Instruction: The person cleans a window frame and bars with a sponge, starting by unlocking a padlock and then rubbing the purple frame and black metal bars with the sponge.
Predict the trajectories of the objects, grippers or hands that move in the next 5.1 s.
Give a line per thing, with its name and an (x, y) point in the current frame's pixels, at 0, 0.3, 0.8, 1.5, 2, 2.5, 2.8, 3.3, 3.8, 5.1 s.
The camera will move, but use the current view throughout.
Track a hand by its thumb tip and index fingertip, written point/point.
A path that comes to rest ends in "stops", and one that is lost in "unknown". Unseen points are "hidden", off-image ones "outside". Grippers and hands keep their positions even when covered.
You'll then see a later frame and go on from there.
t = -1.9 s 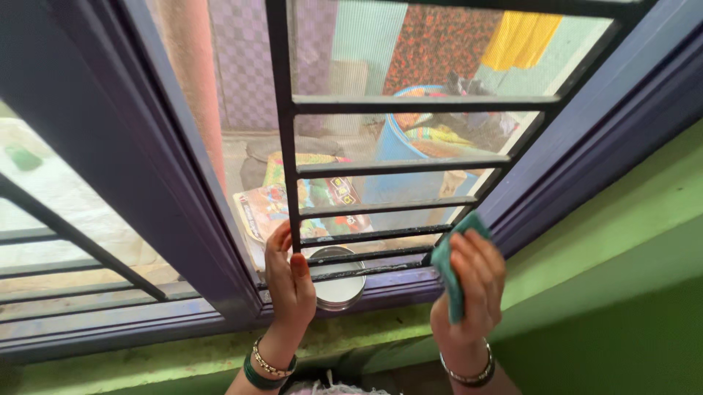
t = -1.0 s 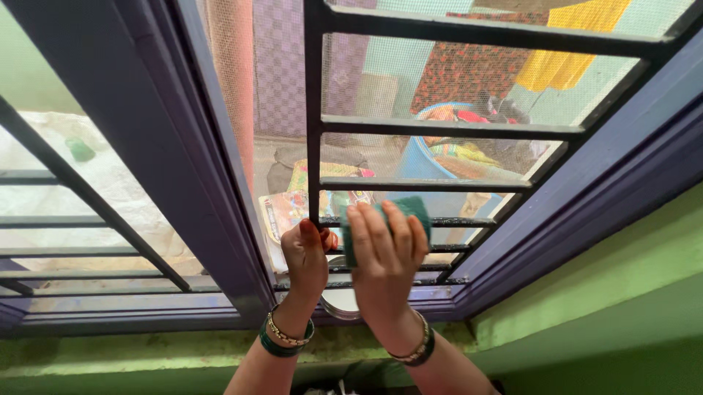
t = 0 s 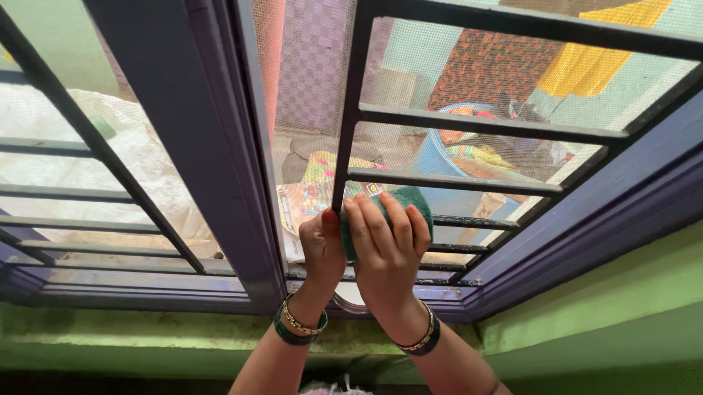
green scrub sponge: (388, 219) (437, 224) (467, 222) (503, 269) (512, 230) (501, 244) (500, 242) (496, 243) (489, 248) (517, 242)
left hand: (330, 215)/(341, 239) (325, 213)/(334, 240) (323, 213)/(332, 239) (441, 250)/(441, 232) (507, 207)/(475, 223) (507, 208)/(471, 227) (506, 205)/(473, 222) (502, 203)/(472, 224) (504, 206)/(472, 225) (498, 211)/(467, 227)
right hand: (360, 224)/(351, 200) (415, 229)/(406, 201) (434, 218)/(436, 200) (495, 281)/(501, 266) (497, 223)/(494, 216) (525, 235)/(490, 239) (499, 247)/(481, 240) (501, 241)/(479, 239) (522, 238)/(490, 240) (510, 230)/(525, 218)

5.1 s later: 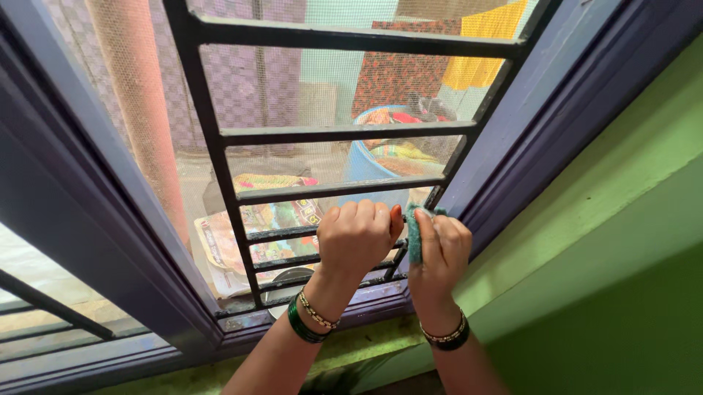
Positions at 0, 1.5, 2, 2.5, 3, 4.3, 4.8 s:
green scrub sponge: (420, 229) (381, 195) (360, 202) (279, 217) (304, 212) (339, 198) (376, 196)
left hand: (398, 204)/(376, 225) (290, 195)/(278, 185) (210, 200)/(206, 160) (187, 143)/(226, 150) (187, 149)/(233, 148) (202, 139)/(240, 134) (195, 148)/(234, 141)
right hand: (413, 219)/(421, 206) (347, 188)/(345, 179) (328, 195)/(318, 181) (250, 215)/(245, 202) (268, 205)/(281, 214) (278, 201)/(289, 187) (323, 189)/(331, 183)

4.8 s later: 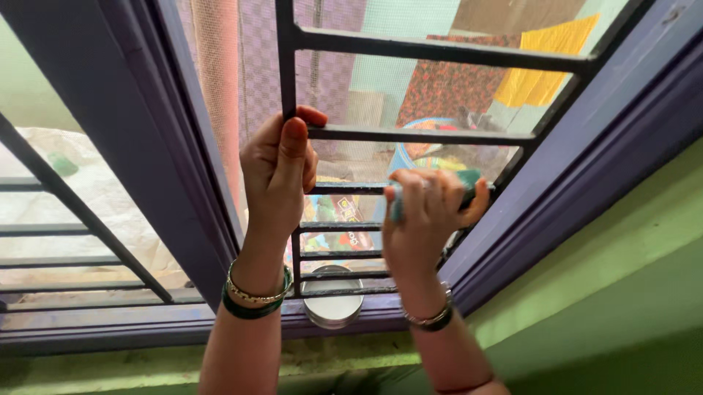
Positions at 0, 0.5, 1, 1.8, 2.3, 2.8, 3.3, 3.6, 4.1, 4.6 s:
green scrub sponge: (437, 193) (454, 194) (389, 130) (384, 152) (432, 149) (467, 148) (460, 145) (395, 147) (445, 139) (456, 144)
left hand: (293, 129)/(319, 128) (291, 125)/(315, 124) (252, 133)/(276, 109) (288, 51)/(322, 54) (267, 45)/(302, 40) (268, 50)/(303, 51) (284, 60)/(310, 45) (307, 88)/(312, 56) (287, 116)/(304, 141) (274, 119)/(285, 160)
right hand: (388, 181)/(394, 177) (406, 192)/(414, 179) (339, 129)/(352, 109) (329, 135)/(337, 133) (383, 130)/(386, 126) (414, 135)/(433, 122) (419, 132)/(429, 127) (338, 139)/(361, 128) (388, 123)/(402, 116) (416, 131)/(415, 121)

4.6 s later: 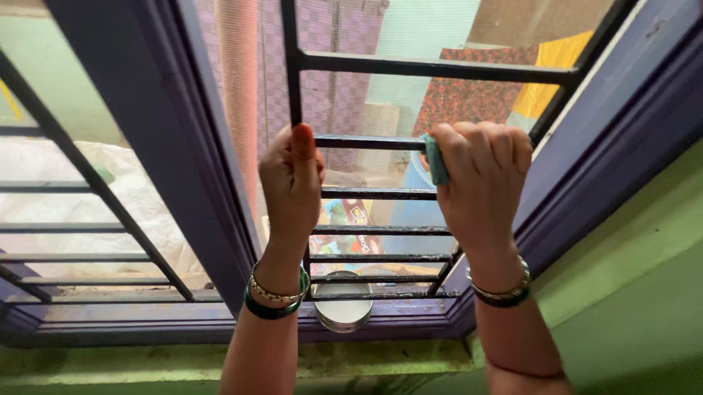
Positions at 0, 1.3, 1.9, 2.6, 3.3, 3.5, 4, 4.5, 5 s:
green scrub sponge: (464, 157) (468, 158) (425, 152) (484, 147) (473, 148) (365, 149) (410, 137) (352, 177) (338, 243)
left hand: (303, 132)/(309, 169) (307, 137)/(316, 175) (303, 139)/(309, 175) (325, 133)/(328, 163) (324, 135)/(321, 169) (303, 138)/(314, 162) (266, 154)/(325, 150) (239, 175)/(329, 163) (244, 220)/(329, 207)
right hand: (428, 145)/(427, 136) (423, 151)/(419, 138) (393, 150)/(381, 131) (441, 137)/(445, 124) (431, 136)/(427, 125) (330, 150)/(325, 129) (367, 148)/(372, 118) (317, 216)/(305, 199) (310, 272)/(297, 257)

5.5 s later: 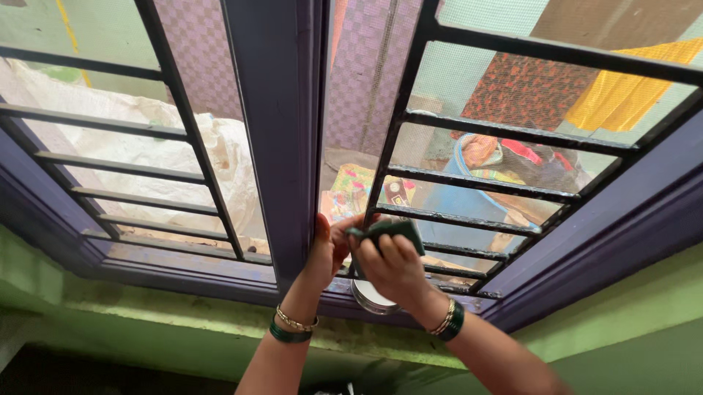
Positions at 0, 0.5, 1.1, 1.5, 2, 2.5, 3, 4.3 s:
green scrub sponge: (388, 236) (380, 254) (391, 259) (433, 265) (459, 271) (456, 274) (518, 269) (584, 210)
left hand: (307, 212)/(374, 217) (317, 231)/(369, 242) (355, 252)/(363, 245) (358, 255)/(359, 248) (418, 262)/(410, 256) (422, 258)/(408, 265) (477, 267)/(464, 241) (481, 287)/(467, 253)
right hand: (364, 251)/(353, 236) (356, 269)/(351, 246) (369, 265)/(369, 244) (405, 265)/(410, 248) (432, 265)/(439, 252) (448, 276)/(446, 257) (535, 261)/(524, 247) (606, 206)/(569, 194)

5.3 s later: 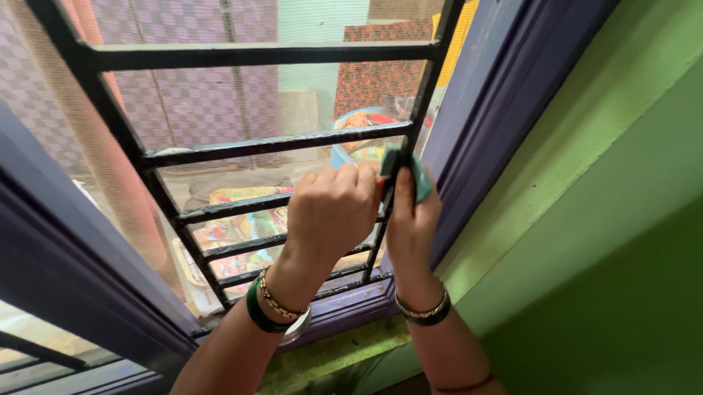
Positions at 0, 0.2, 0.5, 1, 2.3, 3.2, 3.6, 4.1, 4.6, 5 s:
green scrub sponge: (405, 173) (410, 179) (432, 196) (398, 175) (395, 168) (404, 192) (395, 203) (391, 214) (363, 226) (347, 234)
left hand: (378, 178)/(363, 182) (381, 181)/(363, 187) (366, 173)/(363, 137) (380, 180)/(380, 154) (388, 169)/(386, 145) (379, 206)/(379, 190) (375, 204)/(368, 192) (366, 212)/(362, 199) (338, 223)/(330, 222) (319, 227)/(318, 218)
right hand: (402, 170)/(388, 170) (410, 177)/(402, 164) (429, 189)/(441, 161) (404, 192)/(413, 172) (403, 171)/(414, 147) (395, 195)/(400, 183) (393, 203)/(397, 196) (387, 207)/(393, 203) (363, 223)/(371, 212) (343, 231)/(350, 211)

